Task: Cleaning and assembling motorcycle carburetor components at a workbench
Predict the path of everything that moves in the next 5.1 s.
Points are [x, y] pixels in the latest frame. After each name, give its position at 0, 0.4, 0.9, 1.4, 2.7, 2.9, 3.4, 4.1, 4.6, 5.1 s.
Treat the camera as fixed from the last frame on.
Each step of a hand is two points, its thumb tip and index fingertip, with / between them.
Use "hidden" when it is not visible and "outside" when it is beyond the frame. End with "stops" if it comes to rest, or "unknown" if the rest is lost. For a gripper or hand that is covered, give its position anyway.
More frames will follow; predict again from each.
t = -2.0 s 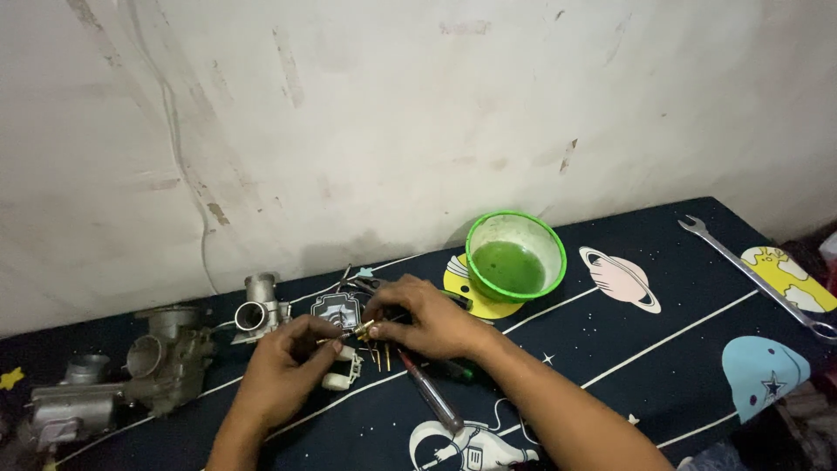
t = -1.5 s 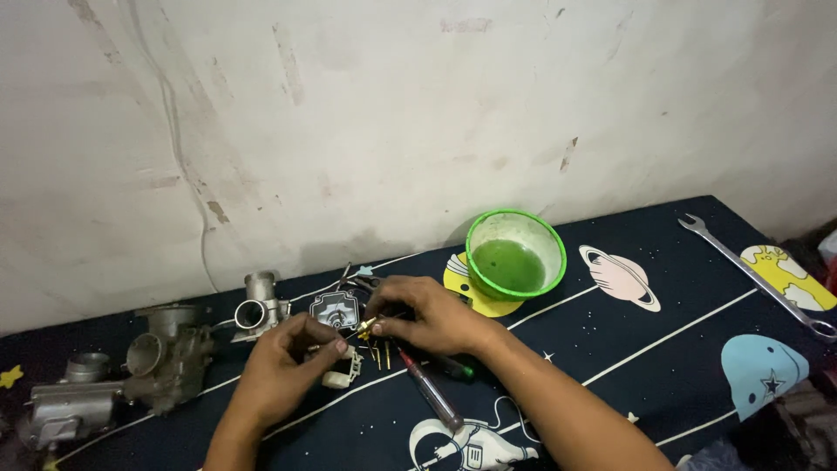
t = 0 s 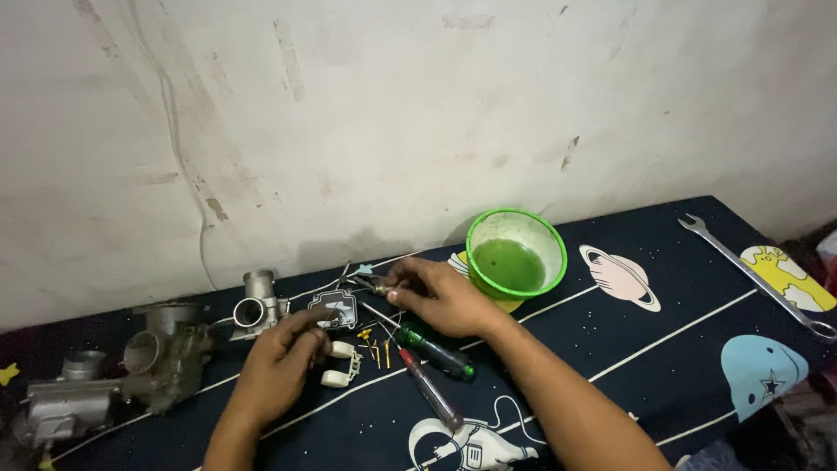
thin metal cleaning wire: [327, 321] [331, 342] [345, 334] [336, 333] [336, 331] [325, 328] [312, 352] [306, 355] [297, 366] [295, 375]
small brass carburetor jet: [383, 290] [370, 309] [356, 330] [360, 319] [353, 326] [356, 320] [371, 312] [373, 317] [367, 333] hidden
left hand: [317, 331]/[335, 312] [337, 332]/[346, 321] [343, 335]/[349, 342] [333, 333]/[337, 340] [336, 327]/[339, 336] [325, 323]/[329, 332] [313, 317]/[315, 328] [306, 314]/[308, 324] stops
right hand: [390, 295]/[390, 288] [376, 316]/[376, 312] [364, 336]/[365, 329] [367, 325]/[368, 318] [361, 334]/[364, 328] [364, 329]/[367, 321] [377, 320]/[382, 316] [383, 321]/[383, 316] [375, 335]/[373, 329] [370, 362]/[366, 362]

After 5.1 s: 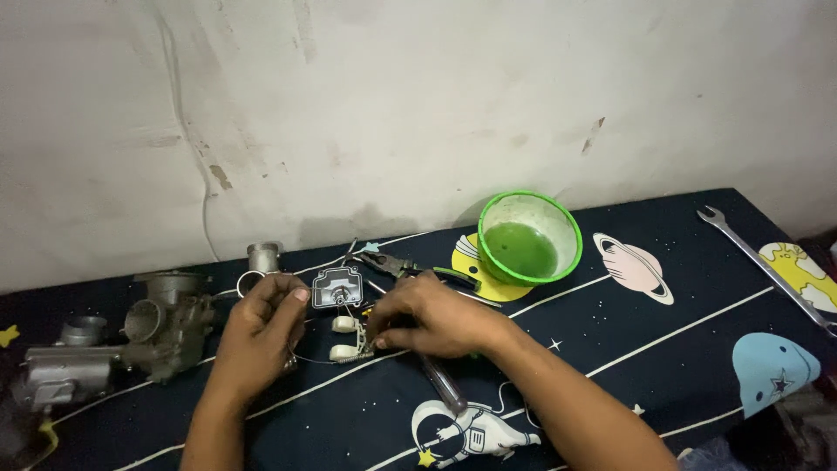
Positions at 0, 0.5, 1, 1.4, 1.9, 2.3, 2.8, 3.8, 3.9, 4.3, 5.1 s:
thin metal cleaning wire: [298, 353] [298, 354] [302, 343] [315, 337] [337, 304] [354, 314] [356, 319] [351, 315] stops
slim brass pilot jet: hidden hidden [369, 335] [374, 323] [368, 299] [364, 311] [364, 308] stops
left hand: [304, 292]/[307, 301] [302, 290]/[304, 302] [296, 287]/[301, 295] [304, 291]/[305, 283] [335, 309]/[297, 269] [356, 326]/[357, 312] [362, 334]/[361, 314] [351, 323]/[360, 312] [350, 323]/[360, 313] [351, 319]/[360, 308] [349, 318]/[360, 323]
right hand: [375, 344]/[371, 343] [376, 355]/[364, 337] [373, 358]/[364, 337] [371, 334]/[366, 325] [375, 306]/[369, 296] [365, 320]/[361, 311] [363, 320]/[368, 309] [364, 311]/[358, 305] [364, 311]/[358, 304] [364, 307]/[359, 299] [361, 311]/[354, 307]

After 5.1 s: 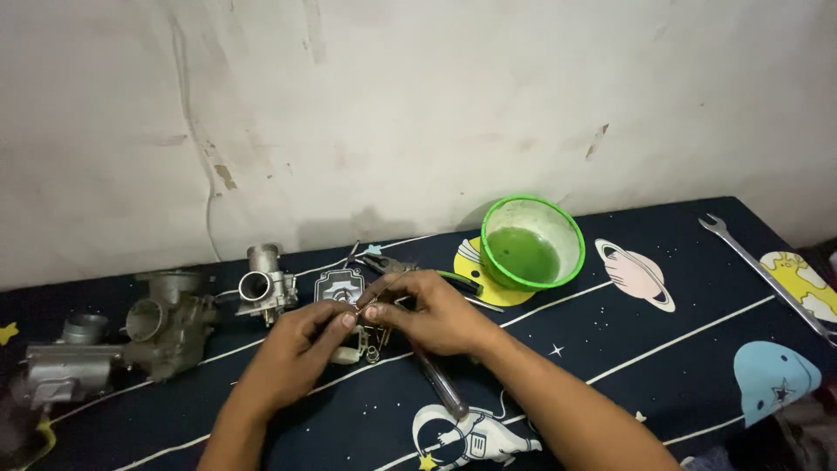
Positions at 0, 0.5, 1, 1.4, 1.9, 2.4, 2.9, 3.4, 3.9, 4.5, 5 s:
thin metal cleaning wire: [354, 313] [357, 313] [358, 310] [350, 306] [357, 311] [360, 311] [359, 307] [355, 305] [355, 306] [359, 302] [354, 294]
slim brass pilot jet: [365, 307] [371, 298] [366, 302] [368, 298] [369, 299] [367, 301] [372, 292] [383, 270] [376, 281] [371, 291] [377, 279]
left hand: [353, 319]/[364, 325] [355, 323]/[353, 326] [360, 322]/[364, 305] [346, 310]/[358, 311] [359, 320]/[353, 316] [361, 323]/[365, 308] [352, 318]/[352, 305] [348, 318]/[347, 304] [365, 325]/[356, 307] [364, 323]/[362, 306] [353, 319]/[355, 303]
right hand: [366, 312]/[359, 309] [375, 298]/[369, 296] [368, 307]/[365, 302] [370, 303]/[367, 297] [370, 303]/[368, 300] [370, 308]/[366, 302] [374, 297]/[373, 299] [385, 272]/[381, 281] [378, 278]/[377, 286] [371, 291]/[367, 296] [376, 279]/[376, 289]

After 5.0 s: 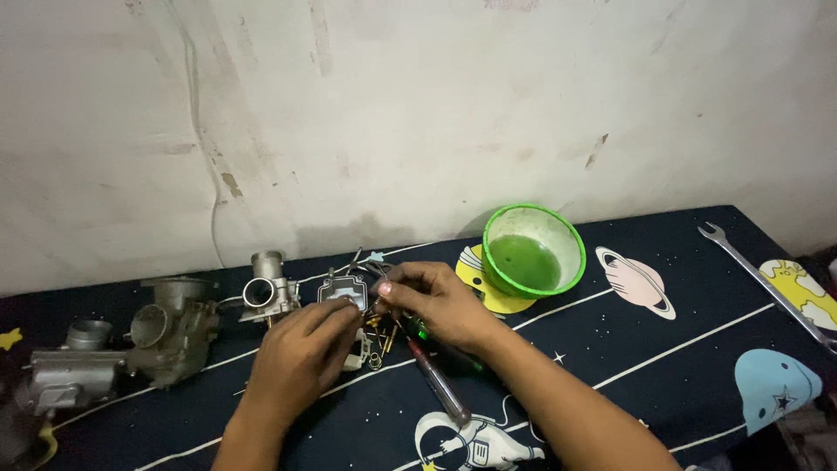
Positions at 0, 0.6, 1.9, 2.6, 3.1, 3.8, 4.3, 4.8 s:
thin metal cleaning wire: [356, 304] [338, 288] [358, 309] [358, 310] [356, 310] [323, 277] [313, 278] [304, 280]
slim brass pilot jet: [379, 289] [390, 279] [375, 297] [375, 296] [374, 297] [379, 291] [379, 301] [373, 322]
left hand: [355, 329]/[357, 313] [355, 335]/[356, 323] [364, 335]/[359, 318] [362, 327]/[354, 318] [358, 329]/[355, 316] [347, 324]/[344, 313] [329, 315]/[325, 309] [299, 303]/[292, 297]
right hand: [378, 289]/[378, 299] [390, 280]/[392, 293] [377, 294]/[375, 302] [376, 294]/[376, 302] [376, 297]/[373, 302] [384, 292]/[380, 290] [379, 312]/[379, 305] [375, 330]/[372, 316]

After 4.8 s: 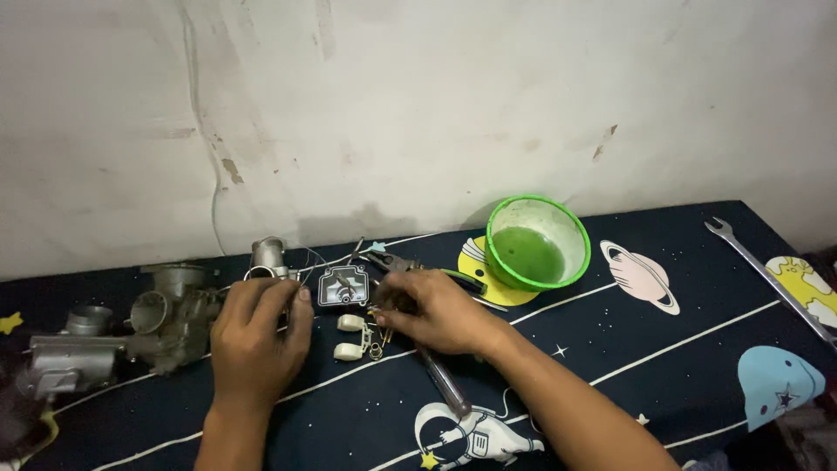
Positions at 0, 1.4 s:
left hand: [301, 292]/[294, 285] [281, 292]/[279, 297]
right hand: [377, 320]/[375, 305] [338, 346]/[334, 320]

